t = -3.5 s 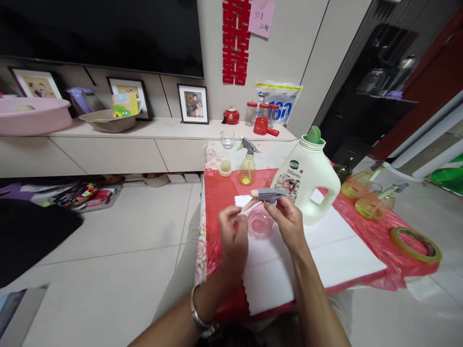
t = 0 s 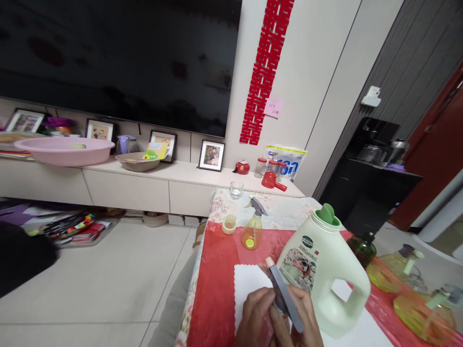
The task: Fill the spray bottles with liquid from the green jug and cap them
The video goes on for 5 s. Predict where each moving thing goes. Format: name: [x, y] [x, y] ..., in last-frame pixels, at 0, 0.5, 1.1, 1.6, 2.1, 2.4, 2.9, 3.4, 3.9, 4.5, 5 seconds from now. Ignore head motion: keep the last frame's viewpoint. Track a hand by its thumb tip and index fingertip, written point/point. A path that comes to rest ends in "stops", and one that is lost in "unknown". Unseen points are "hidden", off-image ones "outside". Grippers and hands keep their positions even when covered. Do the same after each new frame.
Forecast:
pink translucent spray bottle: [266, 330] [267, 328] [269, 324] [266, 327] [269, 329] [270, 330] [273, 332] [275, 332] [278, 331] [280, 331] [277, 329]
gray spray head with pink trigger: [283, 294] [281, 294] [285, 292] [284, 291] [284, 290] [281, 283] [282, 278] [284, 281] [284, 281] [287, 285] [287, 286]
left hand: [269, 312]/[274, 295] [270, 315]/[273, 292] [273, 321]/[274, 292] [278, 324]/[280, 290] [284, 307]/[287, 294] [284, 305]/[288, 289] [282, 298]/[287, 288] [287, 300]/[290, 280] [281, 299]/[281, 287] [285, 300]/[283, 290] [277, 294]/[279, 285]

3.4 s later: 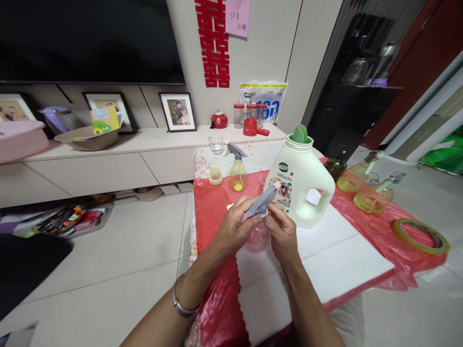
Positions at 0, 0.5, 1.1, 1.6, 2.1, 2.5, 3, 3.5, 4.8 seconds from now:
left hand: [265, 214]/[267, 200] [260, 215]/[261, 208] [263, 215]/[262, 209] [257, 213]/[259, 207] [260, 218]/[260, 207] [258, 216]/[259, 208] [254, 216]/[256, 209] [257, 218]/[260, 214] [253, 215]/[254, 214]

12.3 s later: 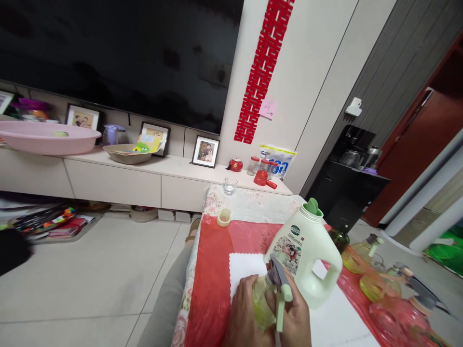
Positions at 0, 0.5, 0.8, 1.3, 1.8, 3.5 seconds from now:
yellow translucent spray bottle: hidden [263, 302] [264, 302] [264, 301] [251, 283] [255, 281]
gray spray head with green trigger: [279, 278] [279, 276] [279, 277] [364, 273] [287, 279] [273, 298]
pale green detergent jug: [305, 254] [305, 254] [305, 254] [305, 254] [305, 254] [326, 262]
right hand: [268, 289]/[271, 266] [270, 290]/[272, 267] [267, 287]/[271, 266] [328, 265]/[330, 248] [294, 286]/[294, 273] [350, 270]/[355, 267]

